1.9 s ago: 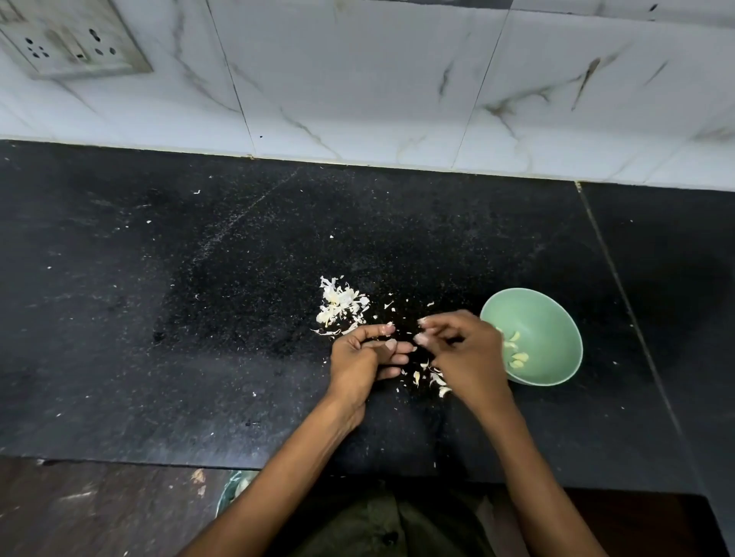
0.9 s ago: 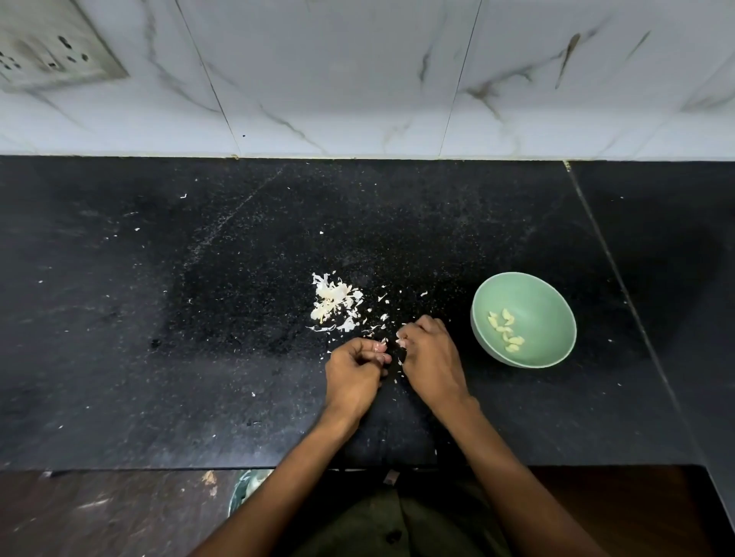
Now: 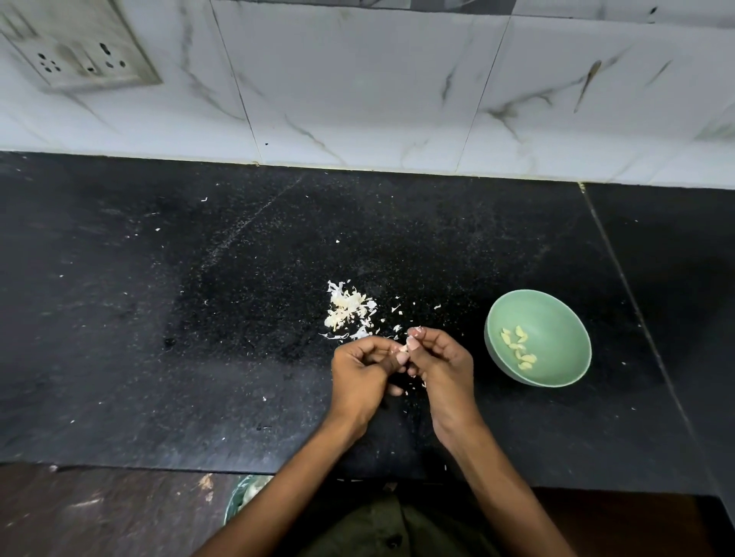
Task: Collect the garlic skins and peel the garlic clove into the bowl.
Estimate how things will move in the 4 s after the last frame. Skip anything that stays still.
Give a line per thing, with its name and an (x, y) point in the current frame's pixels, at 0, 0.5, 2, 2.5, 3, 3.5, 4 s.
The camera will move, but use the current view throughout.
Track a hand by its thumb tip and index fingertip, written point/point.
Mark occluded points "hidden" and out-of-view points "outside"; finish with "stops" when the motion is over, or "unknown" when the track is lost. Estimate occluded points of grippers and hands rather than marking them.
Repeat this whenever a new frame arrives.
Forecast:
small garlic clove: (405, 348) (404, 342) (408, 333) (408, 330) (406, 338) (408, 334) (418, 333)
left hand: (405, 353)/(404, 352) (398, 351)/(403, 349) (405, 337)/(411, 336) (407, 332)/(410, 335) (404, 338)/(407, 345) (408, 342)/(415, 347) (410, 336)/(410, 326)
right hand: (410, 343)/(409, 334) (403, 341)/(404, 345) (417, 335)/(421, 333) (414, 337)/(411, 330) (407, 338)/(407, 334) (406, 332)/(410, 332) (423, 332)/(423, 331)

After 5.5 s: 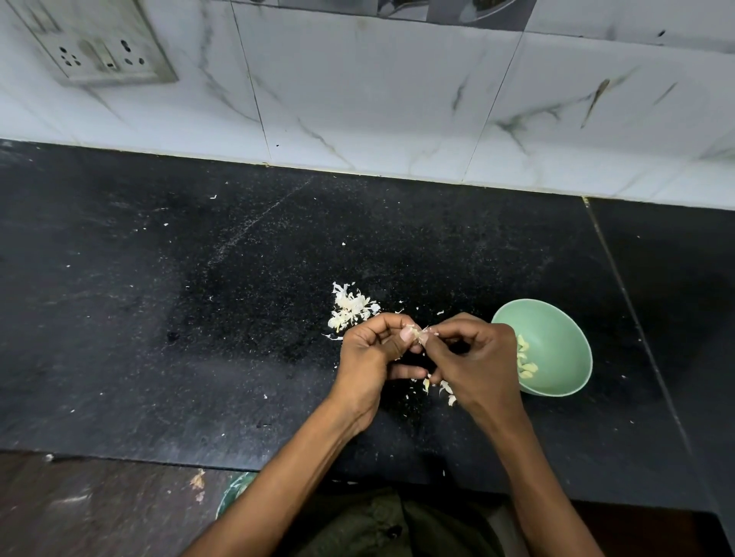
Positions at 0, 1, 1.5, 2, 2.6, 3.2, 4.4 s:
small garlic clove: (417, 333) (406, 332) (385, 337) (381, 335) (381, 337) (386, 331) (369, 343)
left hand: (414, 332)/(420, 331) (403, 331)/(410, 328) (381, 335)/(385, 333) (377, 334)/(381, 334) (375, 333)/(383, 337) (386, 336)/(388, 334) (371, 355)/(363, 333)
right hand: (427, 333)/(421, 336) (432, 334)/(430, 337) (397, 331)/(388, 316) (386, 342)/(381, 340) (388, 342)/(384, 344) (391, 332)/(394, 338) (372, 342)/(374, 340)

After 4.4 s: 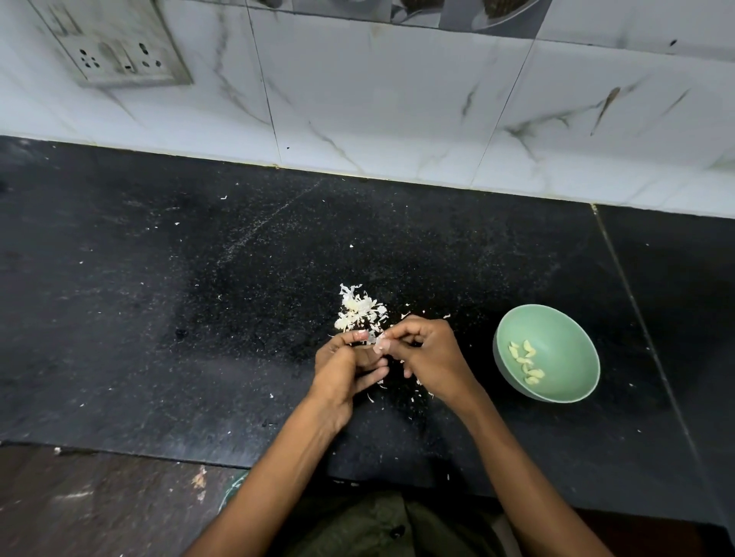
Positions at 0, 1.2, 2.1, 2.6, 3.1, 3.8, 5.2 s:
small garlic clove: (376, 345) (386, 356) (405, 358) (540, 342) (535, 345) hidden hidden
left hand: (377, 357)/(370, 335) (387, 358)/(390, 353) (403, 369)/(406, 363) (431, 384)/(434, 378) (428, 384)/(434, 381) (401, 403)/(413, 398) (402, 388)/(405, 367)
right hand: (379, 343)/(381, 342) (417, 377)/(388, 333) (412, 357)/(419, 335) (526, 350)/(541, 336) (530, 340)/(534, 356) (424, 355)/(422, 361) (444, 363)/(444, 351)

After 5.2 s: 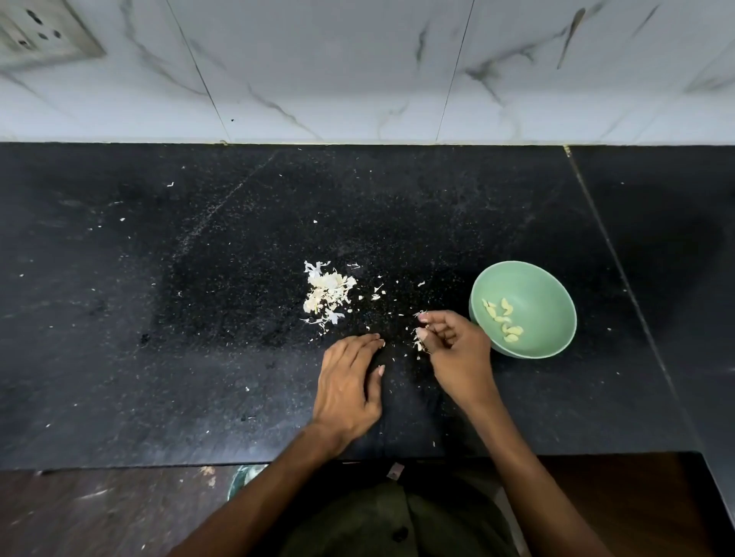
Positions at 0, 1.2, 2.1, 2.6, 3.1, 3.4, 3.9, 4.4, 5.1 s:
curved garlic clove: hidden hidden hidden hidden hidden hidden (436, 352) (424, 340) (402, 332)
left hand: (380, 364)/(381, 342) (357, 341)/(365, 315) (389, 328)/(368, 284) (435, 368)/(454, 332) (374, 306)/(359, 267) (358, 325)/(374, 296) (378, 338)/(398, 313) (425, 336)/(424, 338) (396, 331)/(400, 324)
right hand: (421, 333)/(419, 322) (441, 354)/(428, 338) (445, 362)/(438, 348) (452, 366)/(447, 360) (450, 366)/(444, 359) (449, 367)/(440, 356) (446, 362)/(431, 344) (429, 345)/(424, 332) (403, 334)/(404, 324)

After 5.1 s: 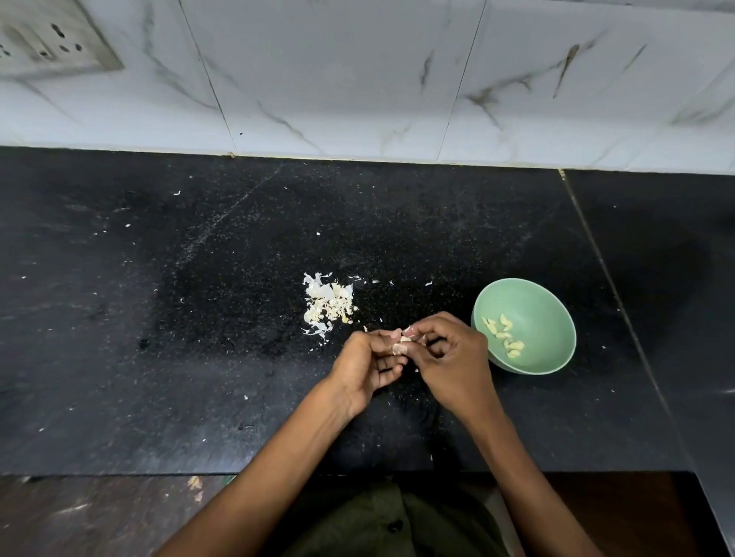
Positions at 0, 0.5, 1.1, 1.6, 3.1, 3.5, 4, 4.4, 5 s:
curved garlic clove: (402, 343) (393, 343) (384, 336) (384, 318) (399, 311) (395, 310) (394, 300) (399, 299) (402, 309)
left hand: (396, 343)/(401, 336) (392, 346)/(398, 328) (387, 344)/(399, 327) (379, 310)/(382, 312) (394, 299)/(393, 297) (385, 302)/(390, 298) (381, 292)/(380, 291) (391, 305)/(385, 298) (396, 317)/(395, 313)
right hand: (403, 346)/(405, 335) (392, 344)/(403, 324) (394, 336)/(395, 330) (405, 307)/(401, 300) (408, 308)/(405, 308) (413, 295)/(410, 294) (401, 305)/(396, 311) (405, 308)/(405, 307) (407, 318)/(402, 317)

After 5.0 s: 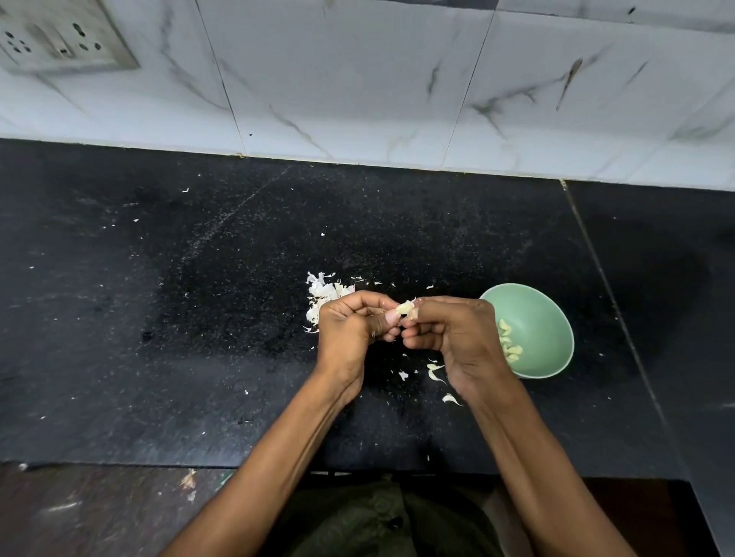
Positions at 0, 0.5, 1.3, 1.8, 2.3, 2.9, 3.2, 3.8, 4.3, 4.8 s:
curved garlic clove: (404, 308) (402, 307) (410, 304) (398, 294) (398, 303) (394, 300) (405, 296) (394, 295) (403, 295) (400, 317)
left hand: (398, 316)/(397, 311) (401, 319)/(412, 317) (400, 300)/(410, 299) (388, 293)/(397, 288) (393, 300)/(396, 297) (388, 296)/(402, 301) (396, 295)/(399, 295) (387, 303)/(396, 303) (397, 301)/(398, 299) (384, 326)/(382, 297)
right hand: (409, 316)/(404, 315) (407, 315)/(403, 309) (415, 309)/(411, 303) (422, 300)/(415, 300) (403, 301)/(406, 310) (396, 298)/(396, 305) (411, 293)/(409, 301) (403, 287)/(389, 295) (411, 292)/(404, 298) (405, 305)/(406, 319)

